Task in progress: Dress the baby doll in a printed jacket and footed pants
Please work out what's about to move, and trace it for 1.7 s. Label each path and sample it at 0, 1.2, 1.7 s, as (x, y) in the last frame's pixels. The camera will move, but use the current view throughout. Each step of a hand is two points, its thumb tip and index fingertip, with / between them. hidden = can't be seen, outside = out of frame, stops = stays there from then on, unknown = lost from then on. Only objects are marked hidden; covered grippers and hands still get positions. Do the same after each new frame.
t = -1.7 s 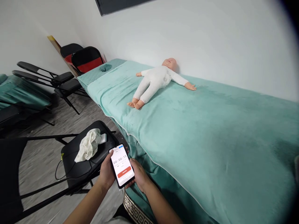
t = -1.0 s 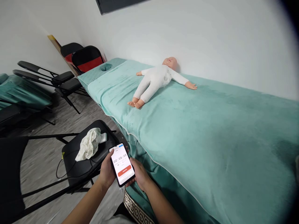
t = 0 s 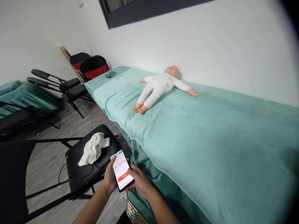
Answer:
smartphone: (122, 170) hidden (112, 152)

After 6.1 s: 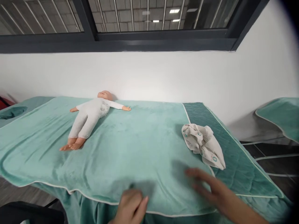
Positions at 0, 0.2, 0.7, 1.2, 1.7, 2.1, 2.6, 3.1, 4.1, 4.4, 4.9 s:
white printed baby jacket: (201, 142) (201, 134) (160, 130) (156, 139) (153, 141) (157, 142) (156, 140) (158, 139) (157, 144) (158, 134) (155, 125)
printed footed baby pants: (208, 148) (214, 144) (172, 133) (162, 136) (187, 131) (169, 139) (194, 146) (217, 153) (225, 156) stops
left hand: (147, 200)/(142, 215) (163, 148)/(159, 158) (147, 133)/(148, 126) (144, 132)/(149, 129) (137, 130)/(145, 127) (159, 139)/(158, 132) (145, 130)/(147, 128) (146, 130)/(148, 127) (159, 128)/(159, 133) (141, 115)/(148, 112) (115, 112)/(130, 106)
right hand: (194, 184)/(190, 173) (197, 147)/(203, 135) (169, 141)/(162, 132) (159, 137)/(158, 129) (199, 133)/(195, 128) (169, 143)/(172, 130) unknown

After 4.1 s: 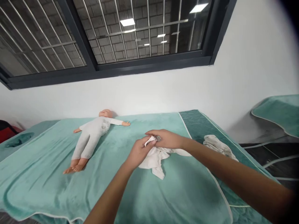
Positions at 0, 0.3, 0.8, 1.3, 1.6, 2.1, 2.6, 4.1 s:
white printed baby jacket: (155, 157) (153, 148) (150, 139) (152, 145) (156, 150) (156, 151) (156, 152) (153, 144)
left hand: (155, 141)/(156, 145) (136, 132)/(143, 128) (114, 132)/(127, 125) (115, 137)/(125, 125) (120, 146)/(121, 146) (126, 139)/(124, 141) (146, 140)/(147, 137) (145, 132)/(142, 129)
right hand: (154, 144)/(145, 138) (153, 138)/(160, 133) (180, 124)/(181, 124) (178, 125)/(180, 127) (189, 132)/(188, 128) (180, 131)/(178, 128) (159, 139)/(164, 136) (155, 132)/(160, 127)

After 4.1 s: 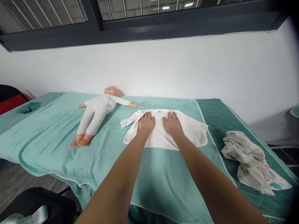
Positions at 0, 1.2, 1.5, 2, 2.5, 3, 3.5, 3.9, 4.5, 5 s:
white printed baby jacket: (160, 129) (160, 131) (160, 131) (153, 131) (154, 132) (158, 131) (156, 131) (157, 131) (161, 130) (161, 131)
left hand: (153, 116)/(150, 112) (152, 121)/(150, 116) (151, 122)/(151, 119) (123, 133)/(123, 127) (120, 119)/(122, 112) (124, 123)/(125, 121) (128, 142)/(130, 140) (146, 143)/(148, 143) (134, 141)/(138, 138) (136, 139)/(139, 137)
right hand: (164, 117)/(170, 112) (165, 118)/(170, 113) (165, 118)/(170, 113) (163, 123)/(163, 118) (146, 115)/(148, 111) (143, 116)/(144, 112) (149, 116)/(147, 113) (153, 115)/(152, 112) (146, 123)/(144, 118) (174, 126)/(177, 119)

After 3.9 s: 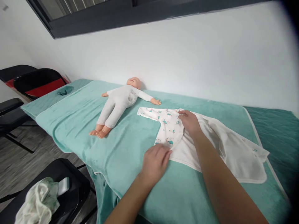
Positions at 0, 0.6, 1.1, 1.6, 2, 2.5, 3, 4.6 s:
white printed baby jacket: (186, 141) (192, 141) (190, 141) stops
left hand: (170, 153)/(171, 153) (154, 145)/(158, 143) (156, 143)/(160, 142) (156, 142)/(159, 141) (168, 153)/(169, 154) (164, 148)/(164, 154) (164, 148)/(164, 153) (113, 99)/(119, 105)
right hand: (180, 117)/(178, 113) (170, 125)/(168, 119) (209, 138)/(213, 128) (204, 132)/(203, 122) (204, 134)/(205, 124) (209, 177)/(204, 158) (211, 188)/(214, 178) (129, 83)/(132, 82)

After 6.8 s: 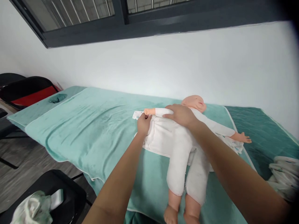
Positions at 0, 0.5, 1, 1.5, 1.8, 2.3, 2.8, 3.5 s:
baby doll: (191, 135) (194, 135) (191, 133) (197, 131) (197, 131) (197, 131) (197, 131) (179, 118)
white printed baby jacket: (163, 137) (162, 137) (160, 138) (163, 133) (160, 132) (159, 126) (169, 132) (205, 147)
left hand: (151, 116)/(150, 117) (147, 115)/(146, 117) (159, 119)/(159, 120) (152, 117)/(151, 119) (157, 117)/(156, 120) (169, 102)/(167, 108) (183, 104)/(181, 106) (211, 118)/(214, 117)
right hand: (164, 114)/(165, 110) (166, 116)/(169, 115) (164, 115)/(167, 114) (218, 122)/(220, 115) (209, 123)/(209, 119) (197, 124)/(195, 115) (196, 125)/(195, 116) (199, 127)/(193, 122)

